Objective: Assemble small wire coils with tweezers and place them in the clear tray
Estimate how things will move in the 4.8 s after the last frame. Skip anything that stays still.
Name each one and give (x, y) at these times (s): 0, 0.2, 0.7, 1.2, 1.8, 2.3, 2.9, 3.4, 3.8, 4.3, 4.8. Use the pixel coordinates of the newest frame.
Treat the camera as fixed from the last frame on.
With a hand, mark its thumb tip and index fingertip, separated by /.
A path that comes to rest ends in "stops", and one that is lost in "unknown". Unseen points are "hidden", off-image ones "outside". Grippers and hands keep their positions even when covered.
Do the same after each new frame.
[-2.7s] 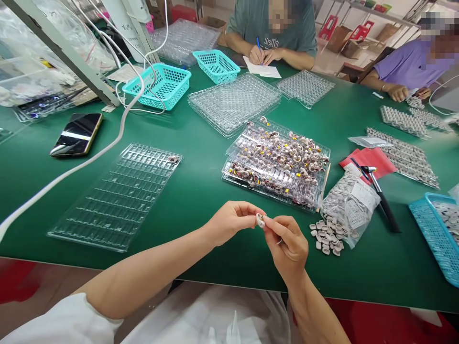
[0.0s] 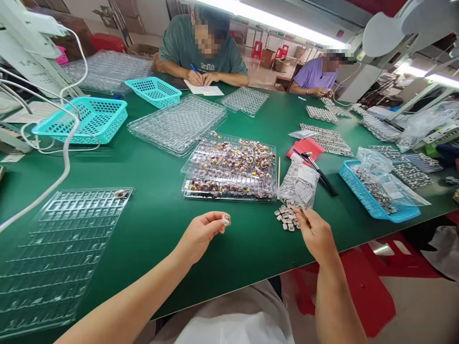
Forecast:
metal tweezers: (306, 219) (287, 217) (266, 218) (243, 221) (241, 231) (249, 216) (243, 229) (245, 227) (245, 223) (241, 221) (250, 224)
white curved earbud shell with wire coil: (226, 220) (226, 220) (222, 214) (220, 216) (218, 212) (225, 222) stops
small white plastic cover: hidden hidden (253, 216) (231, 215) (226, 220) (230, 222) (225, 220) (226, 219) (229, 218) (229, 221) (231, 217)
left hand: (228, 221)/(228, 222) (228, 222)/(229, 221) (223, 215)/(225, 215) (222, 216)/(222, 212) (219, 212)/(220, 210) (227, 220)/(228, 218) (224, 217)/(225, 214) stops
right hand: (297, 215)/(292, 212) (283, 215)/(280, 214) (255, 218)/(254, 220) (235, 220)/(233, 215) (233, 228)/(225, 222) (235, 224)/(233, 221) (235, 227)/(226, 220) (234, 226)/(228, 222) (235, 224)/(231, 218) (231, 224)/(230, 221) (236, 224)/(235, 220)

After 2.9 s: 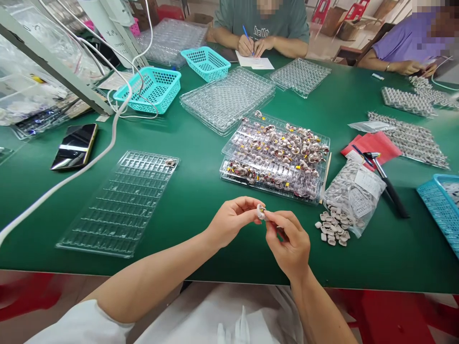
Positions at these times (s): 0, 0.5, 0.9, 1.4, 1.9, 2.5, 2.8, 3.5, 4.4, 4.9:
metal tweezers: (282, 232) (284, 230) (284, 225) (279, 221) (290, 228) (289, 223) stops
white curved earbud shell with wire coil: (260, 211) (261, 210) (261, 210) (262, 214) (262, 214) (264, 220) (264, 220) (266, 220) stops
left hand: (263, 212)/(263, 209) (262, 212)/(262, 208) (263, 213)/(263, 208) (264, 215)/(264, 210) (265, 215)/(263, 210) (267, 219)/(267, 215) (263, 219)/(267, 214) (263, 220)/(268, 214) (258, 218)/(273, 212) (263, 221)/(273, 213)

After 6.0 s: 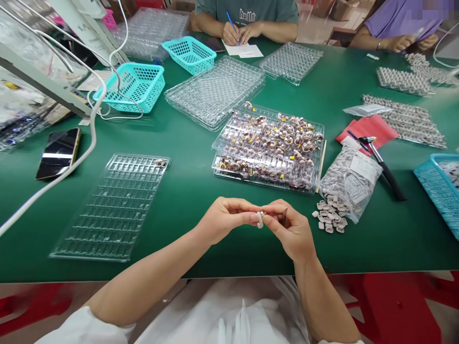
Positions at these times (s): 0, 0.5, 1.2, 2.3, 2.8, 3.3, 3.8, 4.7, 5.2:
metal tweezers: (283, 216) (275, 232) (267, 228) hidden (291, 245) (270, 220) (272, 220) (268, 255) (271, 235)
white curved earbud shell with wire coil: (260, 220) (254, 227) (249, 230) (257, 241) (254, 242) (252, 220) (260, 216) (256, 233) (250, 229)
left hand: (260, 218)/(262, 213) (259, 221)/(250, 213) (257, 223)/(258, 212) (268, 258)/(276, 213) (270, 257)/(278, 223) (266, 230)/(265, 207) (259, 215)/(259, 212) (262, 225)/(257, 226) (260, 220)/(258, 220)
right hand: (266, 218)/(262, 211) (261, 227)/(255, 219) (260, 228)/(250, 218) (262, 234)/(257, 235) (265, 239)/(261, 244) (264, 217)/(257, 208) (267, 216)/(262, 203) (263, 230)/(260, 219) (261, 225)/(257, 210)

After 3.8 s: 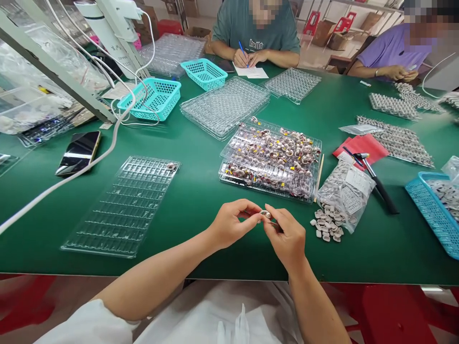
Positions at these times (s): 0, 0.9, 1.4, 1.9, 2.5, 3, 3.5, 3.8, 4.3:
metal tweezers: (273, 224) (270, 254) (273, 237) (275, 234) (265, 236) (260, 233) (258, 230) (259, 230) (281, 227)
white curved earbud shell with wire coil: (265, 215) (261, 229) (257, 225) (181, 172) (158, 165) stops
white earbud shell with wire coil and yellow tab: hidden hidden hidden hidden hidden hidden hidden (250, 144) (262, 212)
left hand: (262, 217)/(261, 215) (264, 227)/(260, 228) (263, 222)/(260, 223) (186, 175)/(187, 174) (156, 169)/(162, 169) (224, 171)/(228, 167) (254, 146)/(251, 144) (248, 149)/(250, 150) (258, 213)/(257, 214)
right hand: (268, 219)/(265, 207) (265, 232)/(263, 220) (263, 228)/(260, 212) (263, 227)/(258, 216) (261, 230)/(254, 223) (260, 229)/(252, 221) (258, 227)/(250, 220) (259, 227)/(251, 220) (268, 223)/(265, 212)

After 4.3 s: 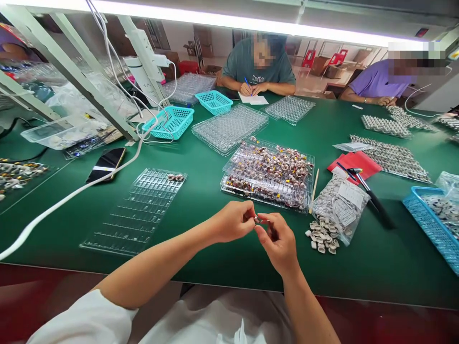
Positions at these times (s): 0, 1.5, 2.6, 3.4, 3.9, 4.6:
metal tweezers: (273, 232) (268, 229) (275, 222) (267, 228) (271, 222) (267, 223)
left hand: (252, 219)/(252, 221) (253, 214)/(256, 211) (255, 218)/(258, 214) (254, 221)/(255, 220) stops
right hand: (261, 228)/(259, 218) (256, 224)/(262, 221) (260, 222)/(260, 219) (259, 227)/(257, 228) stops

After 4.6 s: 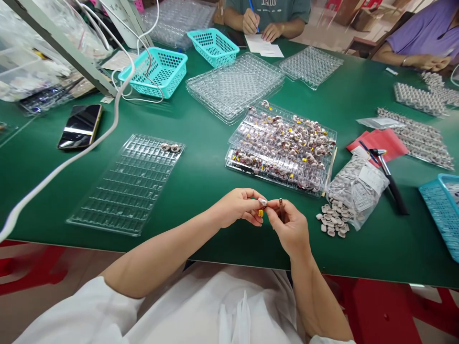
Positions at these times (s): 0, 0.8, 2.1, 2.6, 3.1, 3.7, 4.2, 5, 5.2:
metal tweezers: (281, 207) (281, 207) (283, 206) (272, 205) (266, 203) (271, 201) (281, 206) (283, 202) (283, 201)
left hand: (271, 202)/(265, 204) (271, 206)/(266, 206) (266, 206)/(267, 206) (264, 205)/(263, 205) (263, 210)/(258, 210) (267, 206)/(263, 206) (269, 205)/(269, 204) (266, 212)/(268, 207) (267, 212)/(268, 208)
right hand: (268, 211)/(267, 209) (268, 210)/(265, 206) (268, 208)/(264, 206) (263, 213)/(259, 206) (260, 219)/(260, 211) (261, 213)/(264, 211) (266, 209)/(269, 210) (271, 205)/(272, 210) (270, 205)/(272, 211)

